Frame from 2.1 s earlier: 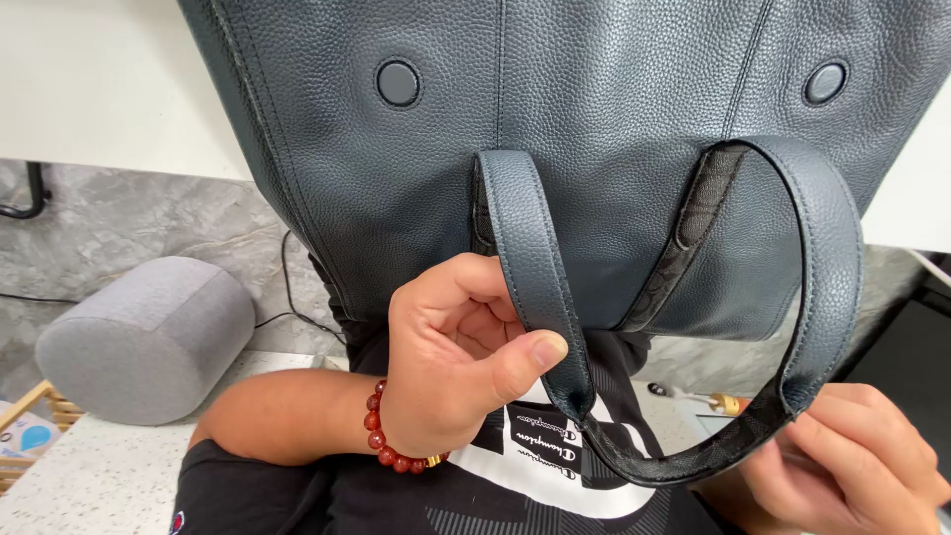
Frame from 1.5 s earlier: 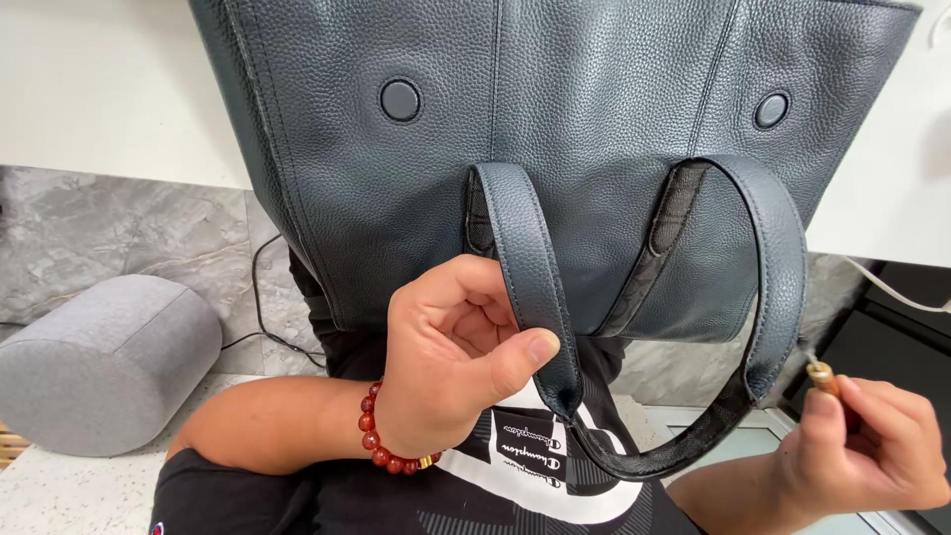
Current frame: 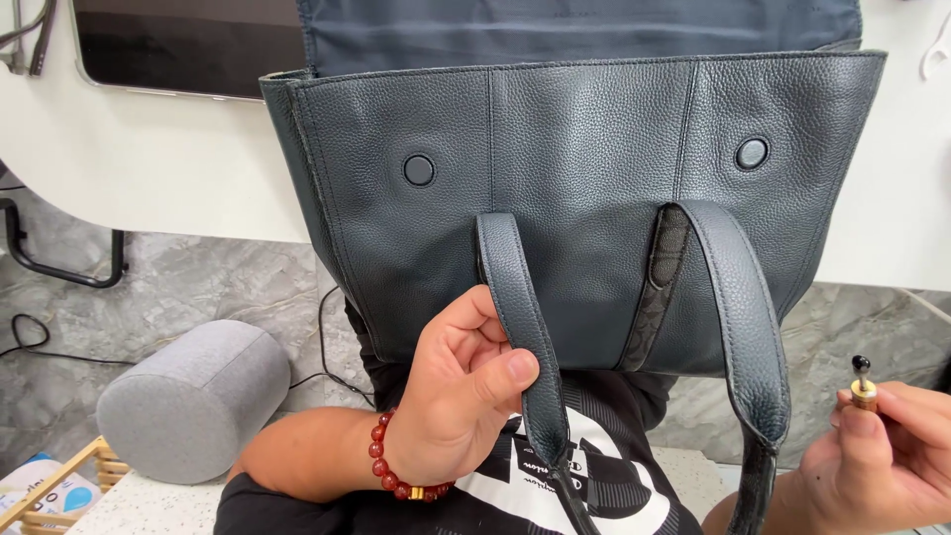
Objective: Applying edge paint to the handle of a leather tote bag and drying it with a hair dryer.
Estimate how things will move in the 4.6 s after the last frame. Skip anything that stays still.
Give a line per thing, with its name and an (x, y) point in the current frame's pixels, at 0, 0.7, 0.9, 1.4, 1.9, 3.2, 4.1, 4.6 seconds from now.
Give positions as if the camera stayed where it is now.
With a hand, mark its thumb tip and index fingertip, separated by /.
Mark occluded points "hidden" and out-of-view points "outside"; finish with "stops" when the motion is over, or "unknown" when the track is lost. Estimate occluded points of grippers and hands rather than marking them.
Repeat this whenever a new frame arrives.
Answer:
dark blue leather tote bag: (580, 193) (593, 182) (607, 184) (637, 185) (653, 186) (591, 187) (575, 170) (576, 154)
wooden-handled edge paint applicator: (863, 394) (719, 447) (709, 438) (668, 425) (666, 427) outside outside outside
left hand: (524, 358)/(534, 319) (534, 344)/(541, 305) (534, 347)/(543, 313) (532, 343)/(548, 323) (537, 345)/(553, 323) (559, 345)/(540, 321) (524, 328)/(514, 299) (506, 314)/(504, 271)
right hand: (859, 412)/(868, 407) (734, 446)/(775, 419) (722, 429)/(764, 405) (713, 419)/(741, 399) (701, 418)/(746, 397) outside outside outside

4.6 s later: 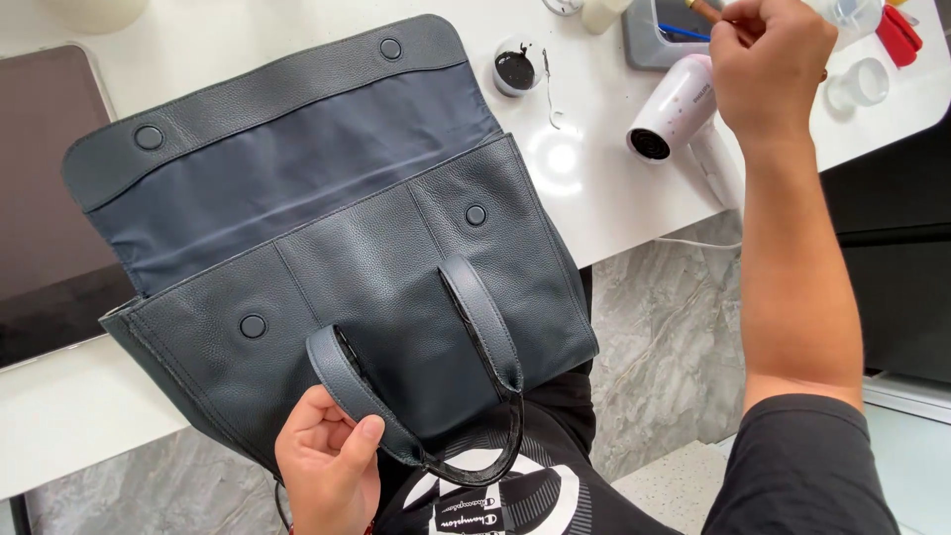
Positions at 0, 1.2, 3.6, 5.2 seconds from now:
dark blue leather tote bag: (371, 282) (376, 291) (377, 308) (354, 315)
left hand: (372, 423)/(360, 390) (378, 429)/(367, 396) (376, 449)/(386, 399) (391, 465)/(373, 403)

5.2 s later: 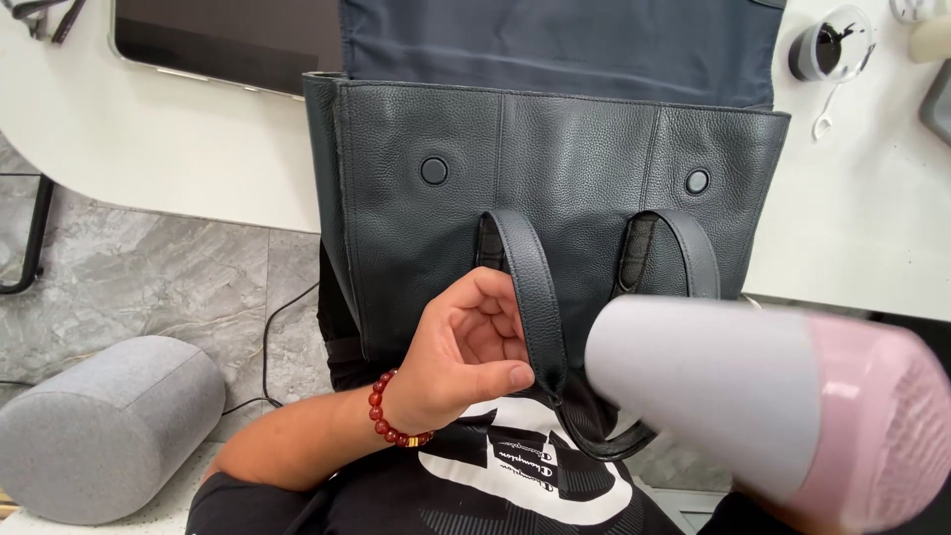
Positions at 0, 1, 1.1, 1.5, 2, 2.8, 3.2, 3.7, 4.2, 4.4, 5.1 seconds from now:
dark blue leather tote bag: (562, 205) (582, 200) (582, 200) (574, 199) (570, 206) (571, 200) (575, 200) (579, 204) (568, 209) stops
white and pink hair dryer: hidden (735, 359) (720, 400) (756, 328) (725, 352) (680, 473) (696, 460) (678, 473) (678, 477) (697, 465) (721, 390)
left hand: (525, 370)/(525, 302) (525, 362)/(521, 312) (523, 361)/(518, 313) (511, 351)/(509, 315) (505, 339)/(499, 312) (507, 327)/(499, 314) (507, 327)/(504, 309) (512, 337)/(504, 316) (513, 345)/(502, 321) (513, 348)/(501, 326) (507, 350)/(506, 319)

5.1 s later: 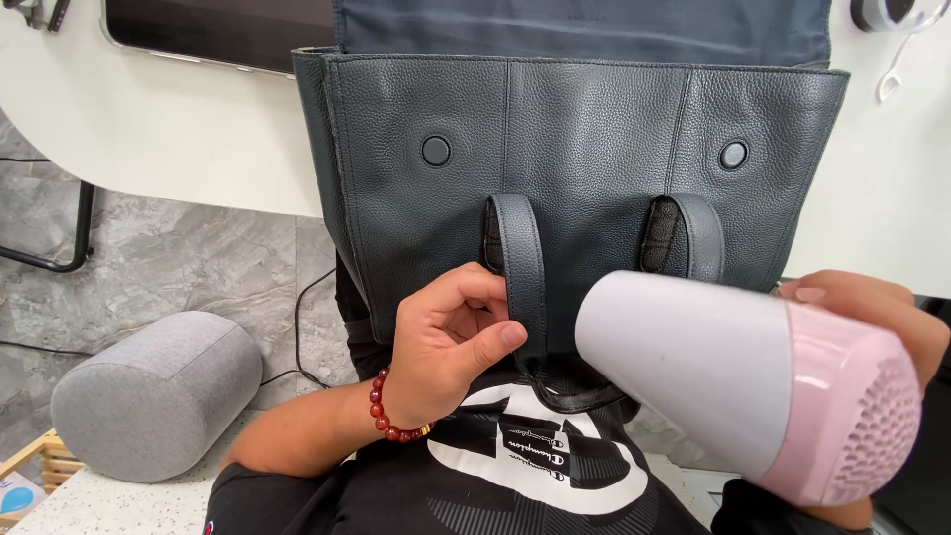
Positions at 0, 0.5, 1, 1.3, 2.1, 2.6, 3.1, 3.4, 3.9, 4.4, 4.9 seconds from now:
dark blue leather tote bag: (580, 186) (591, 181) (622, 175) (639, 161) (618, 159) (616, 160) (613, 152) (613, 151) (616, 158) (622, 164) (624, 159)
white and pink hair dryer: (750, 379) (863, 340) outside (867, 289) (908, 142) (903, 151) (892, 144) (866, 175) (905, 142) (927, 148) (924, 186)
left hand: (515, 333)/(515, 301) (515, 304)/(492, 262) (565, 84)/(537, 76) (570, 60)/(541, 62) (563, 71)/(549, 81) (575, 105)/(552, 125) (579, 110)/(555, 129) (583, 109)/(559, 128) (579, 95)/(555, 116) (577, 102)/(559, 110) (573, 96)/(560, 102)
right hand: (725, 351)/(829, 311) (816, 347)/(880, 326) (949, 314)/outside (821, 264)/outside (774, 186)/outside (785, 194)/outside (773, 172)/(901, 101) (767, 190)/(932, 137) (802, 169)/(926, 112) (812, 177)/outside (810, 196)/outside

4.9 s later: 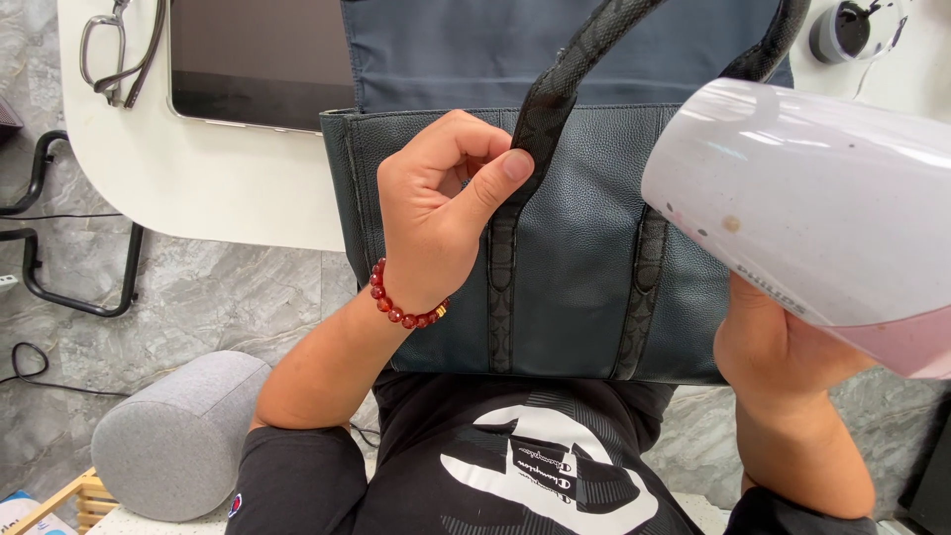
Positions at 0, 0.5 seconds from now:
white and pink hair dryer: (825, 223) (808, 295)
right hand: (740, 236)/(846, 194) (817, 283)/(893, 259)

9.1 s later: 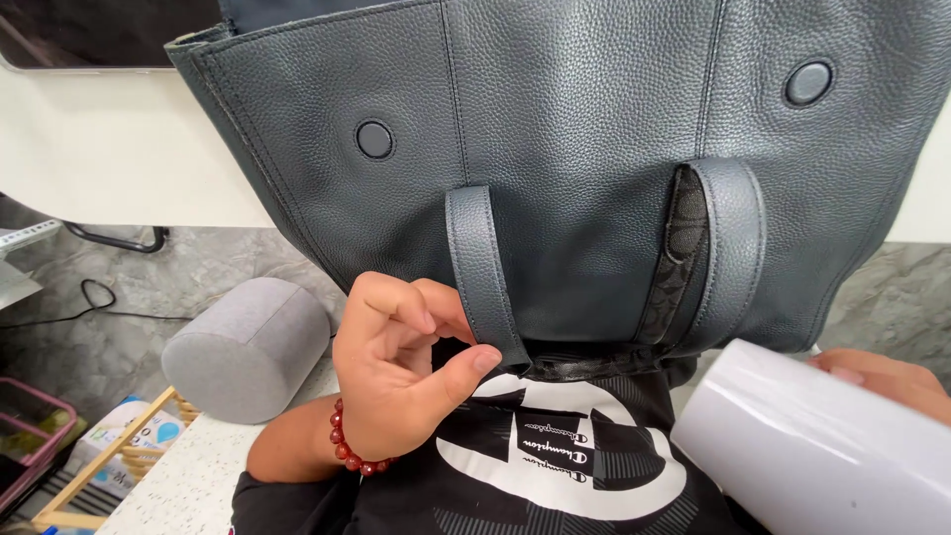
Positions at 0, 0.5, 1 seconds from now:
white and pink hair dryer: (825, 453) (732, 479) (769, 470)
left hand: (486, 357)/(428, 319) (482, 360)/(425, 335) (478, 366)/(424, 345)
right hand: (923, 433)/outside (797, 482)/(839, 446) (856, 431)/(811, 398)

